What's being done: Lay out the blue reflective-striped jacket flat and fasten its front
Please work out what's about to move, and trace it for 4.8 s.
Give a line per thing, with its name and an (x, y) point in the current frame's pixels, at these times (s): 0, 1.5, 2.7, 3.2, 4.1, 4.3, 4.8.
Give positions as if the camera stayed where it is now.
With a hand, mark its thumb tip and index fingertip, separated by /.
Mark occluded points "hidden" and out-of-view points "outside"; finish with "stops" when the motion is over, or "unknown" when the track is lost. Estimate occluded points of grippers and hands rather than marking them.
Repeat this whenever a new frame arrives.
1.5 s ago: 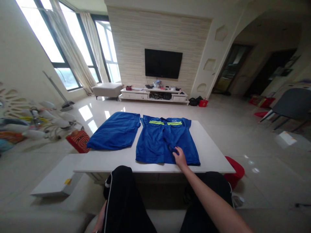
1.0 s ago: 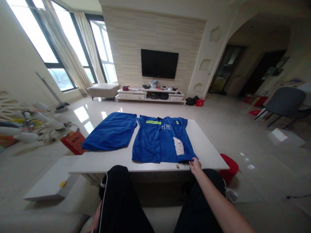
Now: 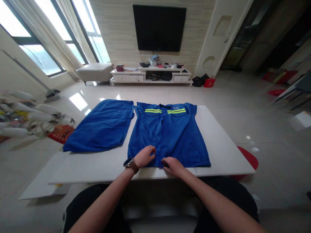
blue jacket with reflective stripes: (166, 131) (165, 129) (164, 135) (164, 142) (167, 148) stops
left hand: (153, 155)/(155, 155) (159, 161)/(158, 151) (153, 154)/(149, 155) (151, 155)/(149, 157) (163, 168)/(160, 164) (162, 169)/(159, 165) (161, 172)/(159, 173)
right hand: (165, 167)/(161, 164) (163, 167)/(162, 167) (172, 157)/(171, 153) (173, 160)/(172, 157) stops

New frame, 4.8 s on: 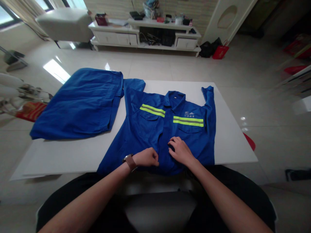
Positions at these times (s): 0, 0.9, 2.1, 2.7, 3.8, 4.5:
blue jacket with reflective stripes: (166, 136) (164, 135) (171, 142) stops
left hand: (157, 164)/(156, 165) (153, 148)/(158, 135) (165, 166)/(162, 167) (165, 161)/(162, 163) stops
right hand: (170, 148)/(168, 145) (170, 147)/(167, 139) (170, 138)/(170, 130) (170, 135)/(174, 125) (169, 136)/(172, 126) (171, 135)/(175, 127)

